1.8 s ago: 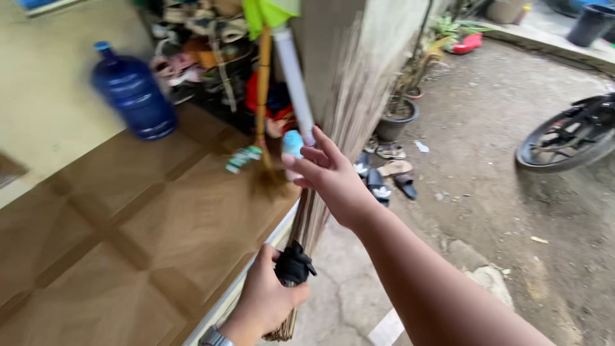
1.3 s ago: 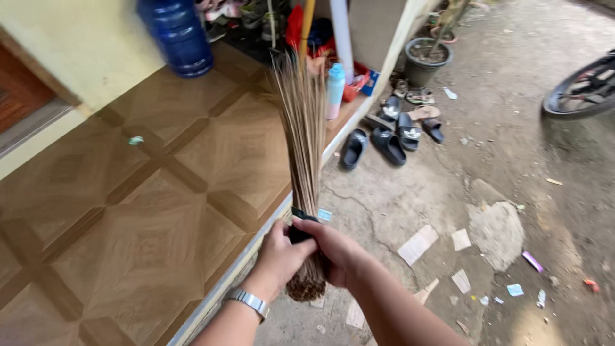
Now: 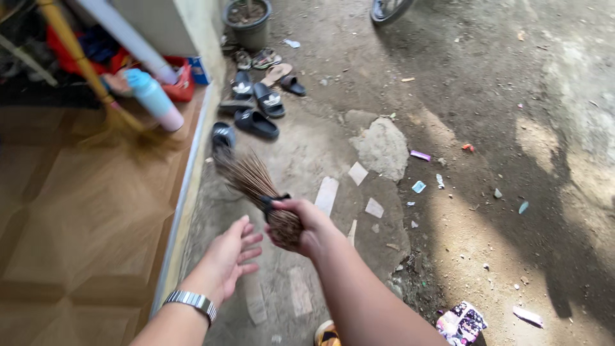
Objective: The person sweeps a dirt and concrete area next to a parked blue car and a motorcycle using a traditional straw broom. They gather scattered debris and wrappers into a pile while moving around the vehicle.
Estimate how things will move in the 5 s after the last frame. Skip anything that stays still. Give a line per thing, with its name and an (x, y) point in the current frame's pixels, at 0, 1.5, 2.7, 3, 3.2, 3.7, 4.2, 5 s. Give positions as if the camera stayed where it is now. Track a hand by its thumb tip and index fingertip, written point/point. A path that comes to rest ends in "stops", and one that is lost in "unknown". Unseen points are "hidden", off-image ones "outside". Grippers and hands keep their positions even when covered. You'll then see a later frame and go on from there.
straw broom with black binding: (261, 192) (472, 133) (562, 156) (604, 193) (532, 179) (613, 154) (538, 202) outside
small purple wrapper: (420, 155) (420, 155) (420, 155) (420, 155) (420, 155) (507, 68) (555, 60) hidden
left hand: (246, 219)/(253, 227) (449, 132)/(437, 148) (540, 136)/(520, 152) (584, 156)/(569, 175) (561, 136)/(538, 143) (572, 150)/(564, 144) (552, 182)/(520, 191) (497, 336)/(467, 325)
right hand: (280, 205)/(275, 213) (483, 148)/(472, 155) (559, 159)/(548, 164) (559, 170)/(545, 187) (542, 147)/(518, 156) (575, 142)/(572, 146) (523, 187)/(513, 177) outside

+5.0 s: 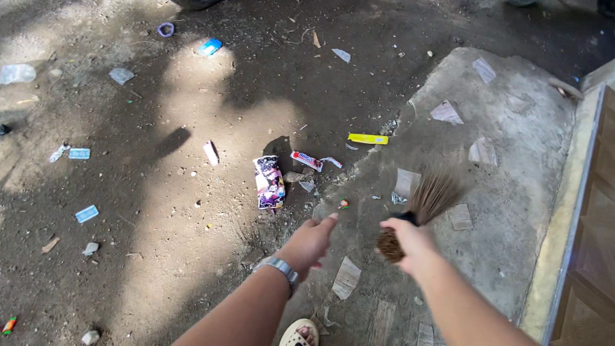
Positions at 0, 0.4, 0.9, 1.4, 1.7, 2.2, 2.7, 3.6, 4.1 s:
straw broom with black binding: (423, 207) (305, 162) (254, 171) (303, 74) (381, 111) (361, 35) (273, 104) (285, 64) outside
pink and black snack bag: (269, 182) (230, 167) (106, 142) hidden hidden hidden hidden hidden hidden
long yellow wrapper: (368, 138) (368, 138) (368, 138) (368, 138) (368, 138) (335, 134) (265, 127) (142, 132) (142, 132)
red and white Bingo wrapper: (307, 161) (285, 133) (254, 129) (125, 132) stops
small pink and white wrapper: (210, 153) (210, 153) (182, 160) (93, 193) stops
left hand: (334, 215)/(325, 226) (329, 170)/(336, 189) (255, 182)/(266, 185) (296, 84)/(278, 105) (313, 108)/(303, 129) (350, 58)/(335, 79) (266, 108)/(261, 131) (253, 63)/(248, 89) outside/(293, 10)
right hand: (382, 222)/(387, 225) (326, 185)/(318, 197) (254, 193)/(251, 194) (322, 111)/(323, 110) (357, 126)/(362, 130) (390, 55)/(383, 66) (282, 102)/(278, 108) (292, 79)/(290, 84) outside/(366, 9)

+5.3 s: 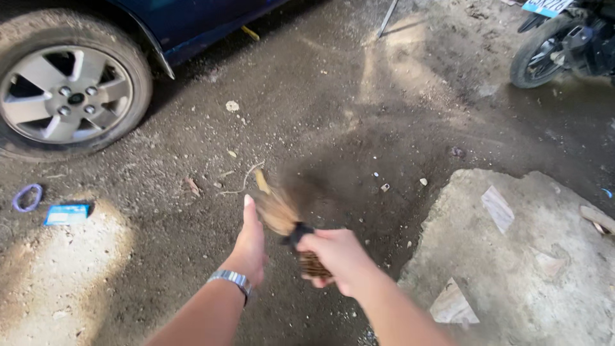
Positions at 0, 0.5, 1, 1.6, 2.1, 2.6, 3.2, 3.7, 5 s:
straw broom with black binding: (288, 219) (311, 129) (58, 178) (185, 76) outside outside outside outside outside
purple and white braided ring: (27, 198) (27, 198) (27, 198) (27, 198) (27, 198) (27, 198) (27, 198) (49, 204) outside
bright blue wrapper: (66, 213) (66, 213) (29, 238) outside stops
left hand: (251, 199)/(260, 219) (260, 142)/(268, 161) (88, 168)/(75, 192) (103, 116)/(119, 146) outside outside outside outside outside
right hand: (301, 243)/(302, 250) (337, 147)/(337, 154) (118, 162)/(122, 170) (185, 94)/(194, 98) outside outside outside (67, 201)/(62, 194) outside

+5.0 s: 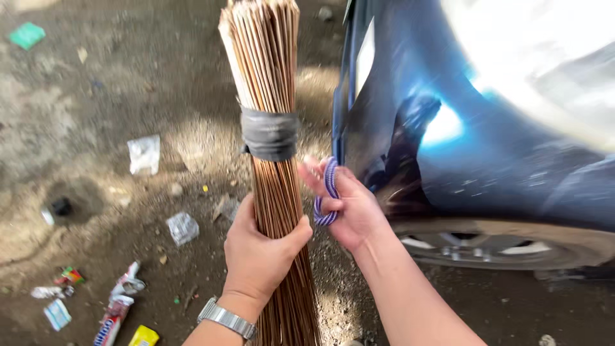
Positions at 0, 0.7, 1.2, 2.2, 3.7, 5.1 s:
straw broom with black binding: (277, 187) hidden hidden outside (229, 200) outside
purple and white braided ring: (327, 192) hidden hidden outside outside (162, 345)

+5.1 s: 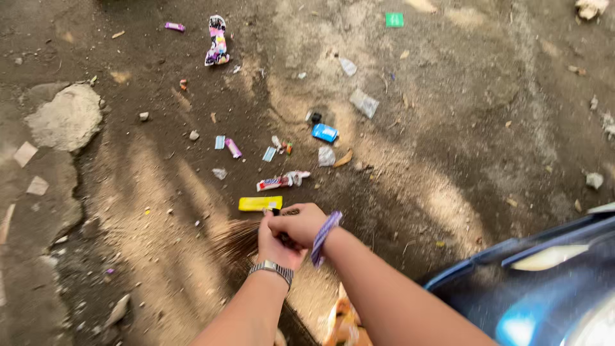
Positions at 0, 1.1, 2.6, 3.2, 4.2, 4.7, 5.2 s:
straw broom with black binding: (255, 234) (392, 74) (195, 145) (77, 97) (90, 23) outside outside
purple and white braided ring: (326, 237) (429, 127) (249, 126) (178, 90) (165, 0) outside outside
pink and black snack bag: (217, 40) (217, 40) (217, 40) (217, 40) (217, 40) outside outside
long yellow wrapper: (260, 203) (373, 57) (361, 59) stops
small pink and white wrapper: (233, 147) (233, 147) (233, 147) outside (320, 0) stops
light blue sachet: (220, 142) (220, 142) (220, 142) outside outside stops
left hand: (268, 212)/(285, 213) (375, 88)/(402, 92) (212, 126)/(233, 119) (114, 96)/(139, 90) (123, 22)/(144, 18) outside outside
right hand: (272, 225)/(276, 226) (383, 102)/(385, 90) (210, 127)/(219, 126) (126, 94)/(129, 90) outside/(132, 11) outside outside

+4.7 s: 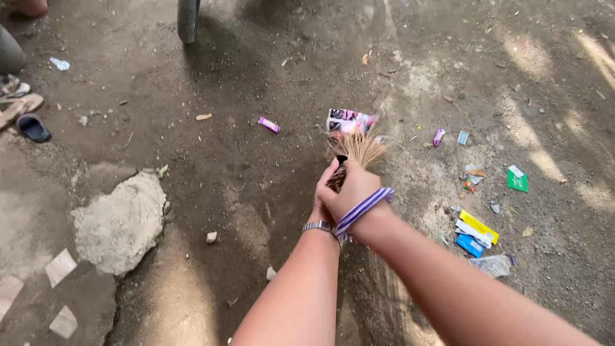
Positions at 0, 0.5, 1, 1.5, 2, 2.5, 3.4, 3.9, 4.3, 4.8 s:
straw broom with black binding: (350, 158) (248, 161) (387, 56) (325, 70) (181, 30) (316, 52) (469, 76) (483, 141) (503, 69) (412, 98)
purple and white braided ring: (363, 211) (313, 195) (408, 109) (367, 99) (277, 41) (357, 73) (509, 122) (453, 147) (425, 101) (400, 100)
pink and black snack bag: (350, 122) (386, 58) (386, 58) (386, 58) (386, 58) (386, 58) (386, 58) hidden hidden hidden
small purple wrapper: (269, 124) (269, 124) (269, 124) (289, 108) (376, 60) (376, 60) (376, 60) (376, 60) (376, 60) hidden
left hand: (334, 159)/(348, 166) (268, 158)/(293, 161) (373, 71)/(385, 76) (339, 75)/(353, 86) (217, 37)/(242, 40) (344, 59)/(356, 67) (491, 92)/(498, 108) (479, 140)/(469, 145) (465, 108)/(454, 111) (421, 116)/(412, 121)
right hand: (323, 189)/(345, 169) (273, 178)/(275, 173) (375, 84)/(390, 65) (337, 74)/(350, 73) (234, 29)/(232, 32) (330, 50)/(346, 55) (487, 85)/(498, 96) (459, 118)/(445, 145) (458, 79)/(445, 92) (426, 80)/(405, 100)

